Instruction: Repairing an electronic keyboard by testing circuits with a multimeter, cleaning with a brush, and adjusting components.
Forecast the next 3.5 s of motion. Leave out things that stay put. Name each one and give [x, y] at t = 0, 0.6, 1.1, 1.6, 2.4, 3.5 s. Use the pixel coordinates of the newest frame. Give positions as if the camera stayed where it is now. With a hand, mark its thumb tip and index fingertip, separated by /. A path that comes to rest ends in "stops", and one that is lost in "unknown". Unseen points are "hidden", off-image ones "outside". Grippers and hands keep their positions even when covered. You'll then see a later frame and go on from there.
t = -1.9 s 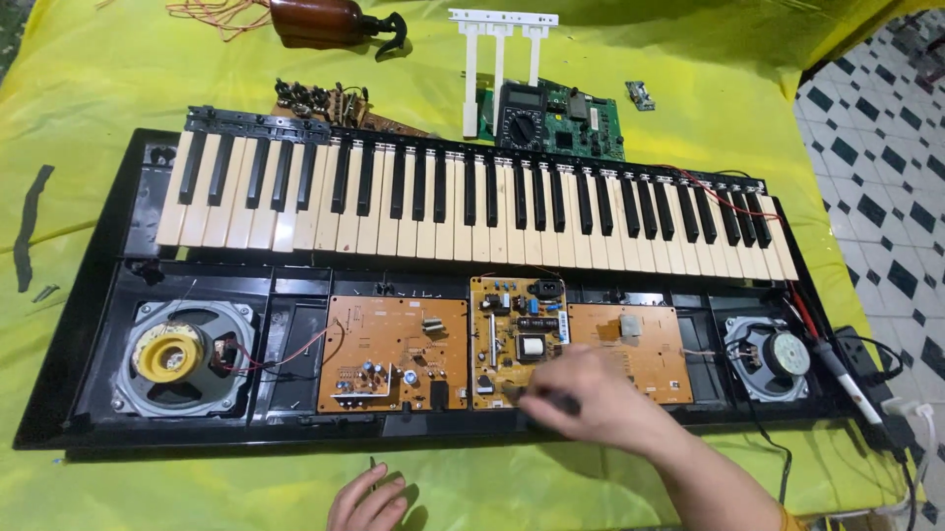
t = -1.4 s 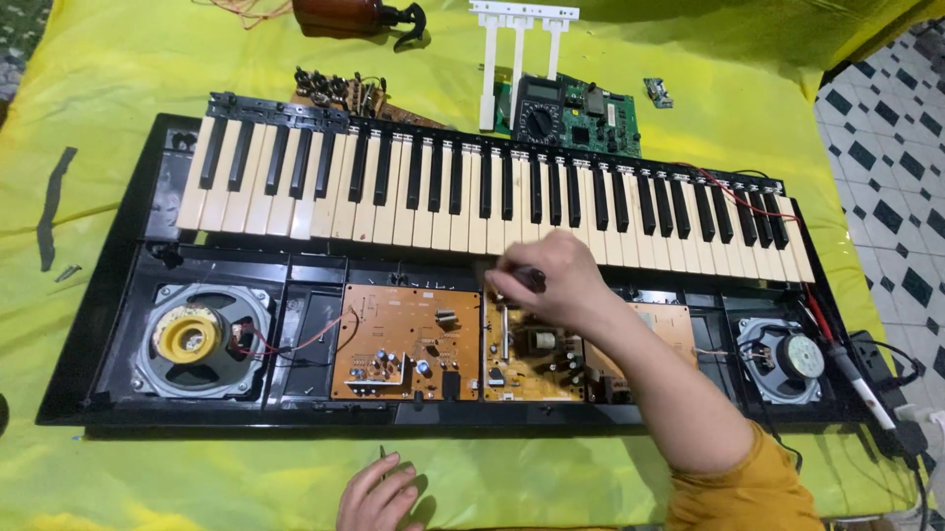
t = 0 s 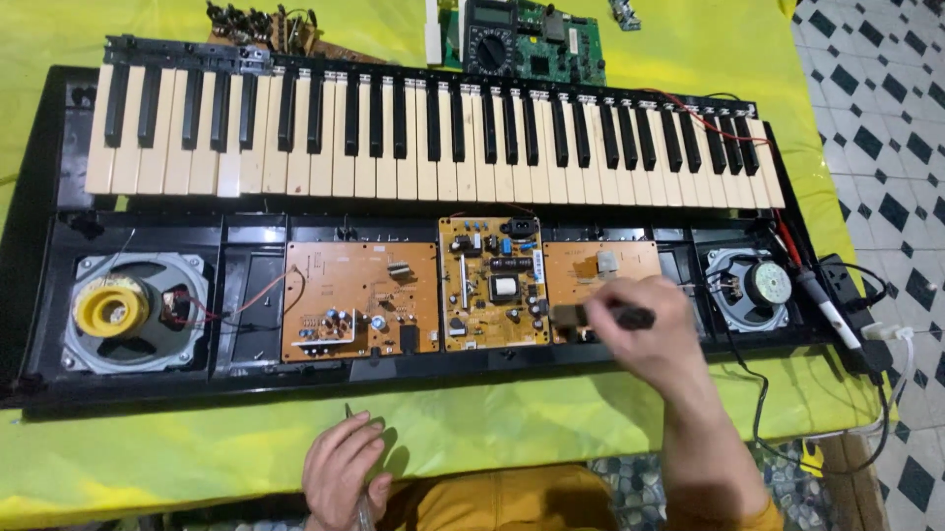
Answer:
small paintbrush with grey handle: [608, 314] [486, 224] [464, 277] [439, 210] [272, 330] [301, 357]
clear-handled tester screwdriver: [360, 487] [374, 498] [385, 493] [387, 492] [387, 499] [377, 490]
left hand: [387, 481]/[385, 441] [396, 472]/[392, 442] [409, 464]/[398, 435] [412, 464]/[399, 437] [398, 463]/[393, 437] [391, 458]/[391, 431]
right hand: [592, 304]/[591, 316] [486, 231]/[482, 222] [458, 280]/[453, 280] [434, 201]/[426, 203] [245, 338]/[256, 350] [283, 379]/[294, 376]

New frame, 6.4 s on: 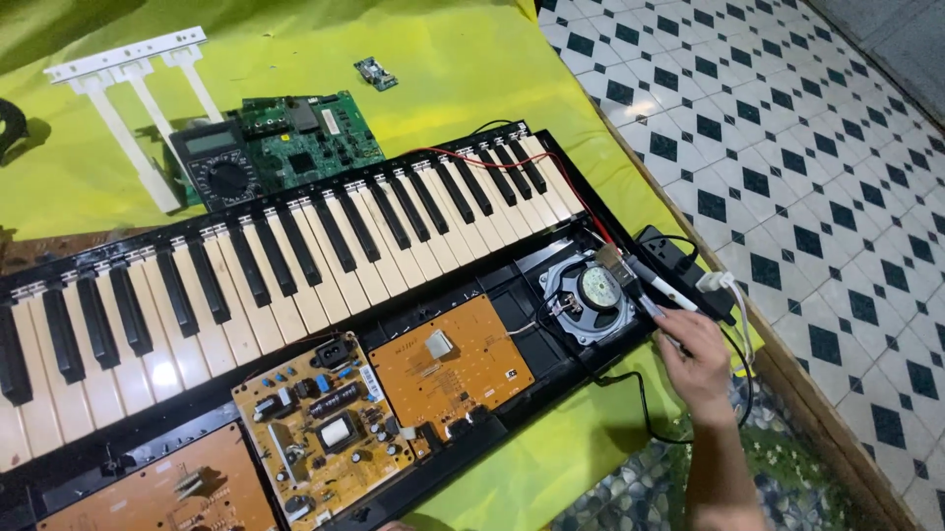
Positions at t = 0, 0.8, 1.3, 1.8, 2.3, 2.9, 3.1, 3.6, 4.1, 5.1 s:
clear-handled tester screwdriver: hidden hidden hidden hidden [543, 292] [518, 284] [520, 284] [460, 340] [420, 336] [424, 336]
right hand: [658, 331]/[657, 316] [623, 322]/[641, 296] [429, 498]/[441, 496] outside [542, 293]/[546, 283] [516, 280]/[517, 273] [517, 279]/[518, 272] [475, 341]/[472, 325] [427, 335]/[424, 324] [432, 333]/[425, 325]

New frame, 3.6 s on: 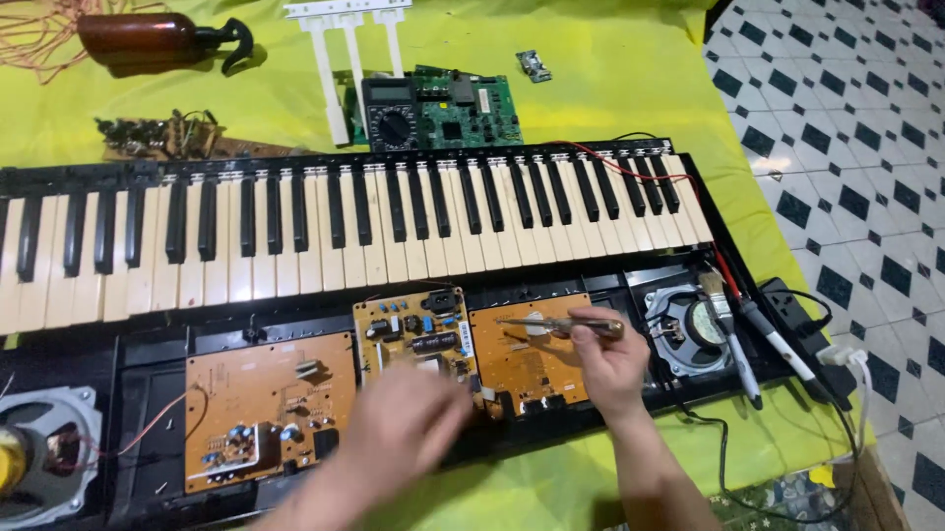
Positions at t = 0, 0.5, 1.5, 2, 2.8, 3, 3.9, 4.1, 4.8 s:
clear-handled tester screwdriver: [561, 324] [525, 310] [528, 311] [529, 313] [513, 288] [508, 290] [508, 291] [505, 292] [493, 286]
left hand: [467, 395]/[467, 402] [459, 308]/[457, 294] [463, 311]/[460, 302] [472, 311]/[464, 317] [468, 314]/[470, 313] [482, 320]/[484, 292] [486, 313]/[482, 306] [484, 313]/[480, 306] [482, 314]/[468, 317]
right hand: [578, 329]/[575, 314] [532, 310]/[532, 300] [537, 310]/[532, 301] [532, 315]/[532, 303] [492, 295]/[501, 287] [486, 298]/[498, 289] [484, 296]/[493, 291] [482, 296]/[490, 289] [478, 304]/[468, 288]

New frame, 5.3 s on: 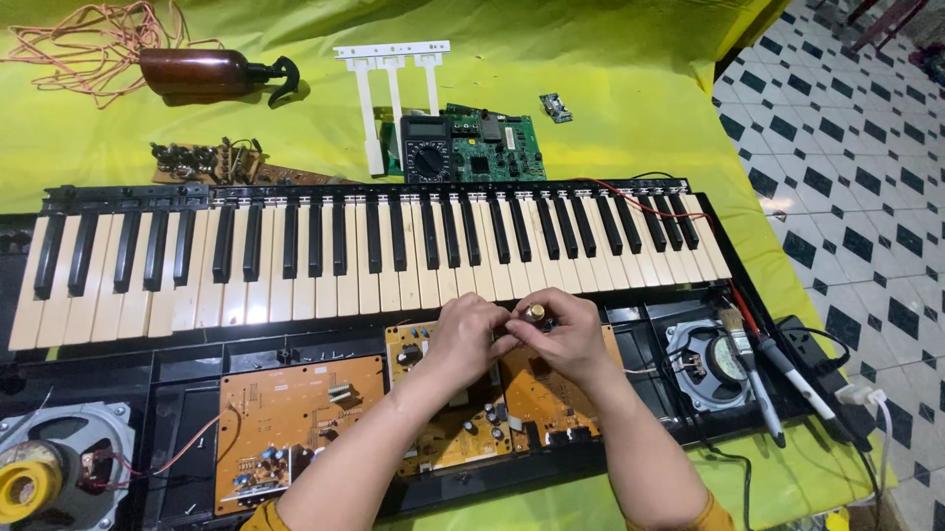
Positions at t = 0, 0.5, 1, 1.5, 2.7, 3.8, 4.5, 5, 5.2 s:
clear-handled tester screwdriver: [533, 313] [546, 314] [539, 317] [528, 324] hidden hidden [513, 342] [519, 343] [524, 343]
left hand: [516, 345]/[505, 338] [515, 346]/[510, 334] [514, 345]/[505, 340] [517, 348]/[515, 335] [528, 348]/[523, 325] [518, 356]/[539, 323] [530, 357]/[549, 315] [531, 357]/[536, 326] [532, 357]/[532, 337]
right hand: [505, 320]/[516, 306] [515, 315]/[522, 306] [512, 318]/[516, 310] [509, 334]/[515, 311] [513, 343]/[503, 311] [520, 345]/[516, 328] [526, 350]/[531, 339] [520, 352]/[529, 336] [513, 347]/[532, 341]

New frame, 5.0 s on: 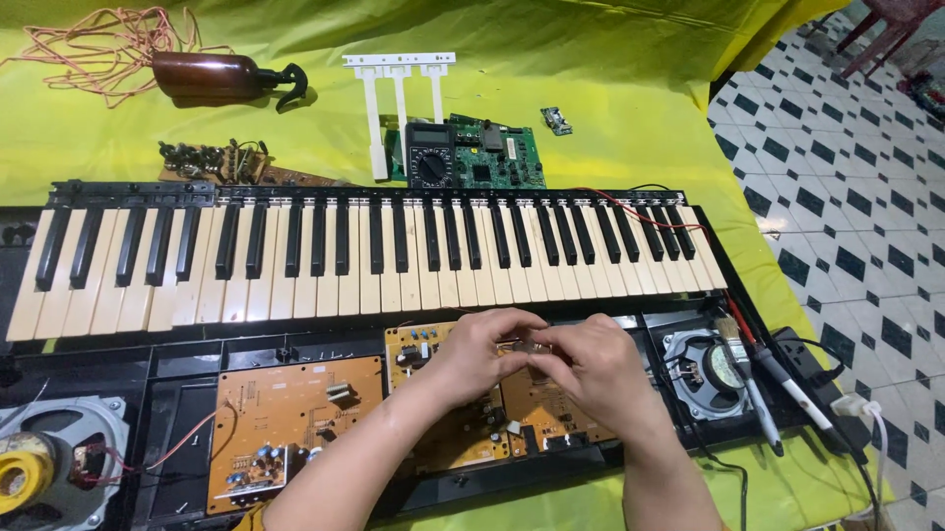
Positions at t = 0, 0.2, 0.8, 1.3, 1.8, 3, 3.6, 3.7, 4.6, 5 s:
clear-handled tester screwdriver: [524, 345] [528, 346] [526, 350] [558, 329] [593, 341] [643, 369] [605, 369] stops
left hand: [536, 360]/[541, 328] [536, 360]/[536, 341] [520, 360]/[511, 354] [504, 316]/[506, 293] [473, 303]/[478, 298] [543, 380]/[545, 368] [531, 373]/[548, 356] [531, 373]/[549, 357] [534, 397]/[552, 371] [535, 345]/[540, 355]
right hand: [525, 354]/[534, 338] [518, 350]/[536, 344] [520, 357]/[522, 337] [564, 332]/[572, 319] [596, 346]/[604, 334] [660, 378]/[668, 370] [615, 390]/[622, 378] stops

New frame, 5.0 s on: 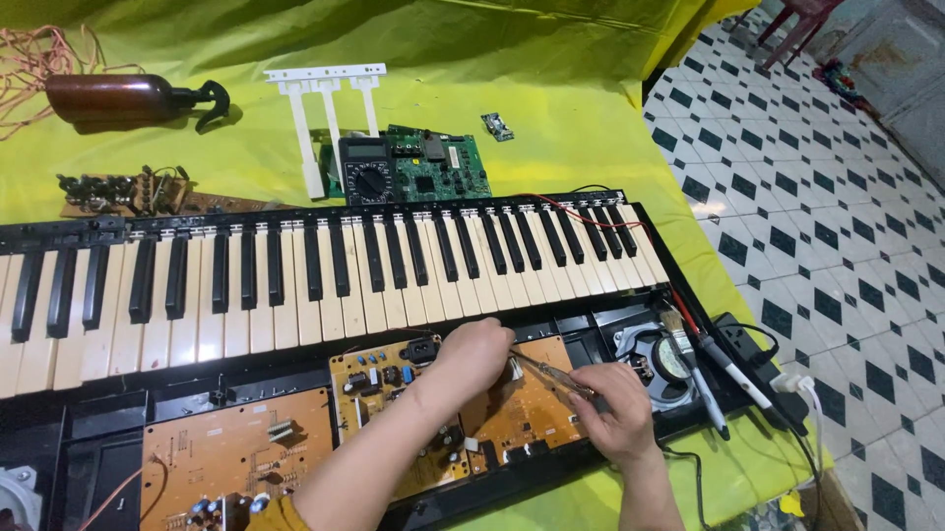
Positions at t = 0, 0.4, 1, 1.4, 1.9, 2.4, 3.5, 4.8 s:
clear-handled tester screwdriver: [557, 375] [561, 371] [583, 372] [551, 391] [558, 405] [575, 382] [566, 378] [568, 347]
left hand: [489, 352]/[494, 362] [491, 361]/[494, 361] [491, 354]/[509, 343] [504, 347]/[520, 340] [520, 360]/[525, 360] [520, 357]/[523, 357] [496, 382]/[490, 398] [510, 420]/[522, 377]
right hand: [570, 395]/[572, 379] [584, 392]/[585, 374] [610, 386]/[608, 370] [568, 416]/[566, 394] [569, 427]/[569, 404] [599, 403]/[599, 384] [584, 394]/[585, 374] [566, 345]/[557, 339]

